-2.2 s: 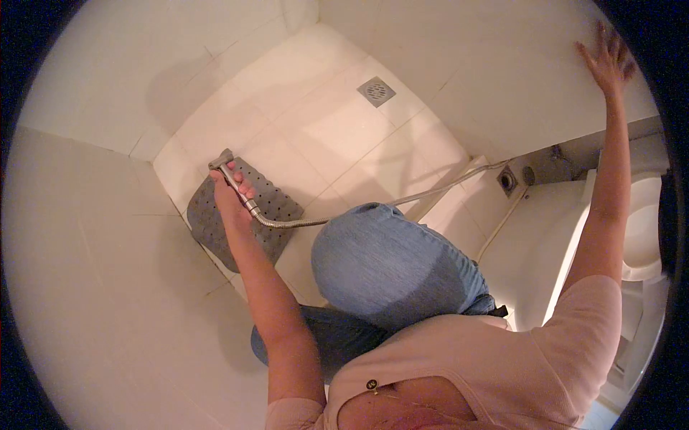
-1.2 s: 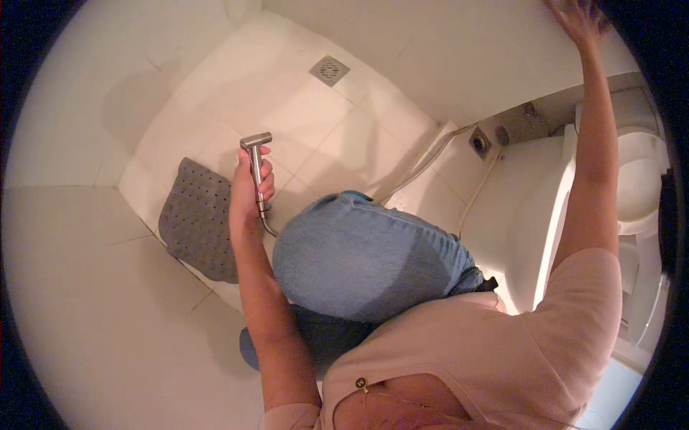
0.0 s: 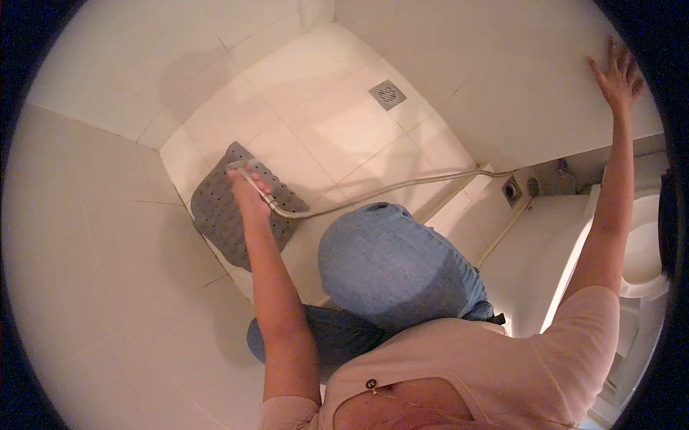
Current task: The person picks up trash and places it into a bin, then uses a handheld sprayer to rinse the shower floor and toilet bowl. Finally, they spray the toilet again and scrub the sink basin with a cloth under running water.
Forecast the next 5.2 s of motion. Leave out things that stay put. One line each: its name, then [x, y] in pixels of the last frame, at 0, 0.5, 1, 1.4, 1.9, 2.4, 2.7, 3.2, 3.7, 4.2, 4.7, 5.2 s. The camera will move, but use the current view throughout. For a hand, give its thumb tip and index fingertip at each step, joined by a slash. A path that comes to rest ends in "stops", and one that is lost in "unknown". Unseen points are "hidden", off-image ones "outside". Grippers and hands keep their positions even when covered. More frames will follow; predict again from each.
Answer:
chrome handheld sprayer: [249, 178] [260, 177] [263, 178] [261, 185] [270, 187] [264, 193] [265, 190] [266, 188] [231, 172] hidden hidden hidden
left hand: [231, 170]/[249, 165] [244, 167]/[263, 166] [244, 169]/[265, 166] [239, 176]/[257, 173] [251, 176]/[268, 175] [248, 180]/[265, 182] [249, 179]/[267, 180] [245, 178]/[267, 176] [199, 172]/[236, 154] unknown

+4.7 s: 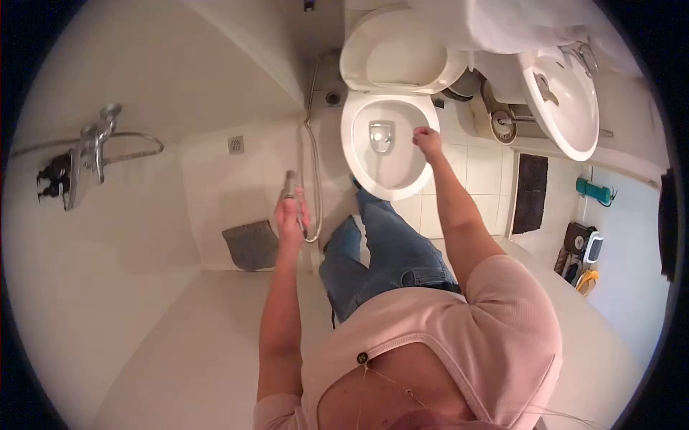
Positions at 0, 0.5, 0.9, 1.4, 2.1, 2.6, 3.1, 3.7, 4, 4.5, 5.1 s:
chrome handheld sprayer: [291, 190] [408, 127] [424, 135] [443, 122] [446, 165] [378, 202] [385, 196] [469, 256] [477, 279] [419, 228] [437, 224]
left hand: [288, 199]/[299, 190] [399, 148]/[401, 158] [409, 156]/[410, 165] [415, 141]/[417, 150] [417, 164]/[413, 175] [382, 178]/[381, 185] [369, 166]/[371, 174] [425, 211]/[415, 214] [431, 231]/[421, 234] [390, 176]/[384, 183] [418, 201]/[407, 197]
right hand: [413, 132]/[413, 129] [400, 125]/[397, 127] [396, 140]/[395, 144] [428, 153]/[427, 153] [458, 209]/[458, 210] [433, 263]/[431, 261] [449, 260]/[449, 257] [447, 231]/[454, 215] [460, 241]/[464, 231] [457, 254]/[457, 249] [440, 265]/[441, 263]

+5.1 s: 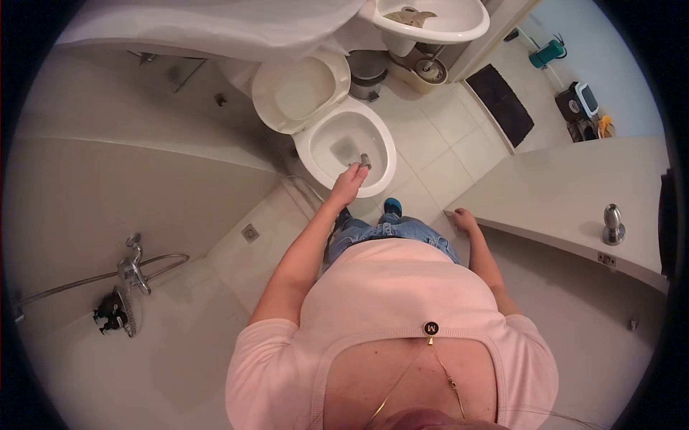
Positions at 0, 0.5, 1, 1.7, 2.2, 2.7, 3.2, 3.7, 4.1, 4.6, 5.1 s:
chrome handheld sprayer: [363, 164] [337, 166] [249, 133] [222, 116] [206, 107] [189, 100] [207, 95] [209, 93] [209, 93] hidden hidden
left hand: [366, 168]/[362, 174] [346, 172]/[341, 175] [264, 133]/[261, 137] [237, 116]/[238, 122] [221, 107]/[212, 105] [197, 94]/[195, 93] [220, 104]/[217, 96] [299, 143]/[296, 144] [324, 138]/[323, 141] [384, 105]/[381, 108] [374, 72]/[380, 76]
right hand: [452, 213]/[453, 210] [453, 221]/[453, 223] [453, 222]/[454, 222] [446, 240]/[447, 240] [441, 223]/[445, 221] [457, 254]/[462, 253] [467, 237]/[473, 237] [471, 242]/[474, 242] [496, 188]/[497, 186] [486, 161]/[486, 162] [445, 136]/[441, 138]

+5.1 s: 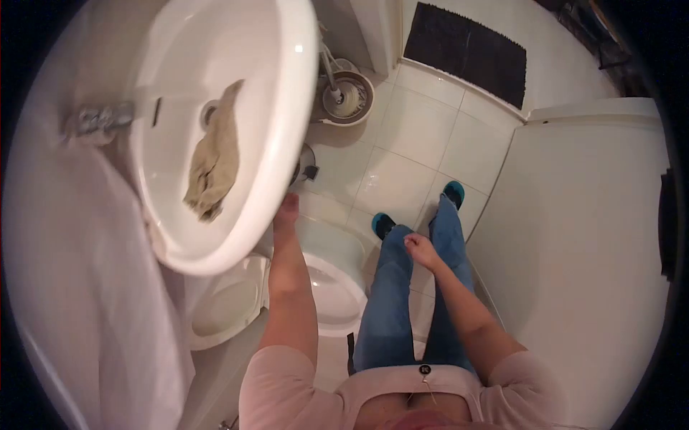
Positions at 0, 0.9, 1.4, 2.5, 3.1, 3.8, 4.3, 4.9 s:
steel pedal bin with black liner: [303, 167] [303, 167] [282, 163] [290, 160] [349, 198] [498, 131] [567, 46] outside
small clear plastic wrapper: hidden hidden hidden hidden hidden [537, 98] [544, 30] outside
left hand: [273, 195]/[283, 191] [254, 185]/[267, 184] [254, 178]/[265, 180] [254, 182]/[257, 178] [280, 215]/[284, 210] [439, 151]/[457, 148] unknown
right hand: [406, 240]/[405, 239] [432, 228]/[431, 228] [424, 228]/[426, 227] [429, 227]/[430, 227] [448, 242]/[448, 240] [548, 184]/[546, 175] [558, 40]/[556, 23] outside

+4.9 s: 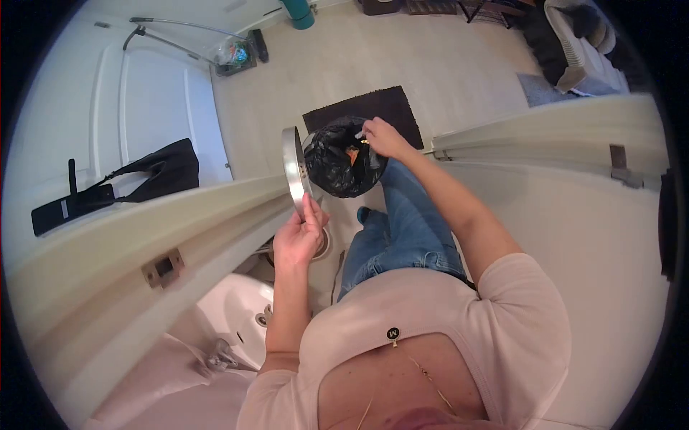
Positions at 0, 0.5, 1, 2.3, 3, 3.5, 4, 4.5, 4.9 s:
steel pedal bin with black liner: [344, 158] [317, 82] [276, 61] [259, 113] [258, 125] stops
small clear plastic wrapper: [361, 135] [332, 73] [285, 30] [218, 35] [219, 68] [221, 91] [192, 78] hidden hidden
left hand: [301, 206]/[328, 210] [258, 120]/[291, 118] [218, 84]/[246, 85] [242, 137]/[239, 134] [243, 148]/[240, 147] [236, 149]/[234, 150] stops
right hand: [368, 132]/[366, 131] [340, 77]/[338, 70] [288, 26]/[293, 27] [223, 36]/[225, 34] [274, 105]/[272, 108] [221, 87]/[219, 88] [191, 72]/[188, 75] [219, 43]/[220, 42] [225, 45]/[225, 44]

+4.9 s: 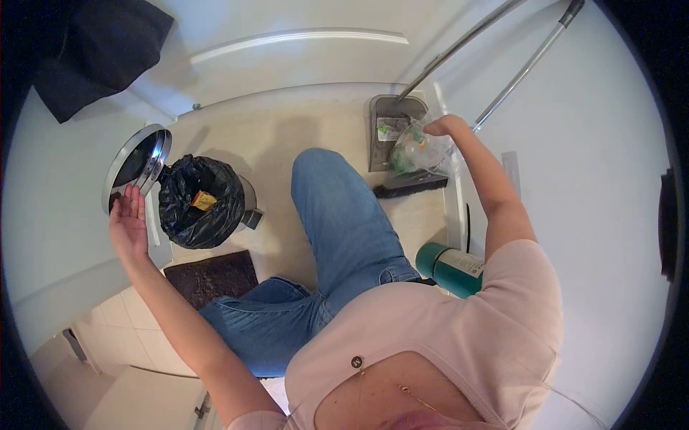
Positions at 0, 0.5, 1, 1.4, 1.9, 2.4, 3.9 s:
clear plastic bag of trash: [420, 148] [418, 145] [420, 143] [419, 142] [416, 140] [385, 136] [385, 136]
left hand: [116, 201]/[123, 192] [115, 202]/[123, 193] [116, 202]/[124, 194] [114, 203]/[121, 193] [114, 204]/[123, 192] [126, 210]/[115, 213] [121, 200]/[113, 189]
right hand: [431, 131]/[435, 130] [429, 144]/[434, 141] [436, 126]/[442, 122] [442, 122]/[442, 121] [435, 118]/[440, 115] [400, 106]/[396, 101] [358, 190]/[362, 191]

